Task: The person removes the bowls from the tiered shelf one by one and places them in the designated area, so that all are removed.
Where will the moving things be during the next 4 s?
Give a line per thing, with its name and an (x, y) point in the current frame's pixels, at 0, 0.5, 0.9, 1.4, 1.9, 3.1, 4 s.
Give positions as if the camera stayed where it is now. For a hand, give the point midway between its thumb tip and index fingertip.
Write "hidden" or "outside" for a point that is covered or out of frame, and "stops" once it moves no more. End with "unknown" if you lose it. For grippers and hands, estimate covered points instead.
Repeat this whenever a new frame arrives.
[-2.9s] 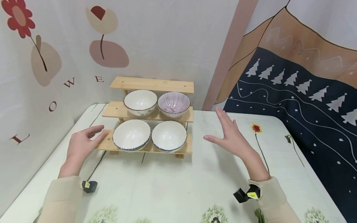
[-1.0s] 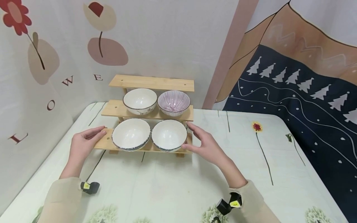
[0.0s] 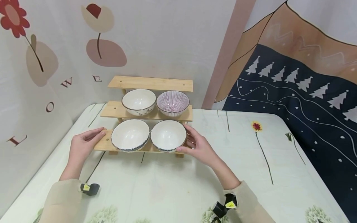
white bowl with dark rim and blue pattern: (168, 136) (168, 136) (168, 136) (168, 136) (171, 138) (182, 137) (190, 136)
right hand: (174, 136) (174, 135) (176, 134) (177, 132) (180, 134) (191, 133) (199, 133)

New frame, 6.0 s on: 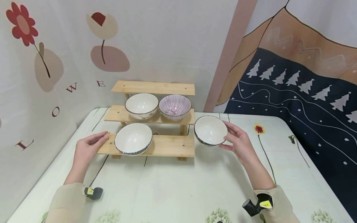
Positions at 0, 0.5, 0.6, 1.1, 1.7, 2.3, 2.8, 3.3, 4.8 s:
white bowl with dark rim and blue pattern: (211, 131) (214, 126) (215, 124) (216, 120) (217, 118) (217, 122) stops
right hand: (220, 129) (222, 125) (222, 123) (224, 120) (225, 120) (225, 123) (225, 124) (225, 125) (225, 131)

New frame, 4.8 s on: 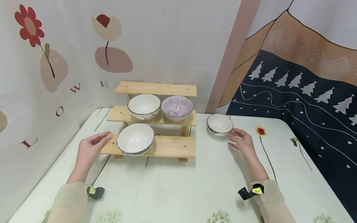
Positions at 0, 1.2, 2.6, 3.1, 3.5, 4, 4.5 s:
right hand: (227, 132) (220, 134) (207, 132) (200, 131) (193, 131) (183, 133) (174, 134)

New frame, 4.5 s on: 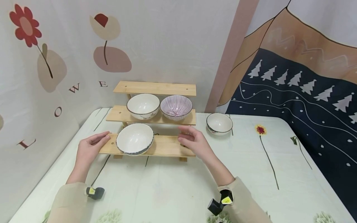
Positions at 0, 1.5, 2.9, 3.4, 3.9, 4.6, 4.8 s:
right hand: (173, 134) (150, 138) (137, 138) (137, 137) (137, 138) (140, 139) (142, 139)

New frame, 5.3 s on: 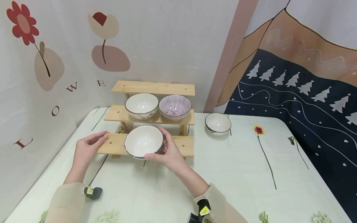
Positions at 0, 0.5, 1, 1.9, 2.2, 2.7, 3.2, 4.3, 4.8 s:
white bowl with speckled rim: (144, 142) (154, 140) (163, 140) (177, 141) (182, 139) (191, 137) (199, 134) (222, 124) (234, 119)
right hand: (147, 140) (157, 138) (166, 138) (180, 139) (185, 138) (194, 137) (202, 135) (224, 127) (236, 122)

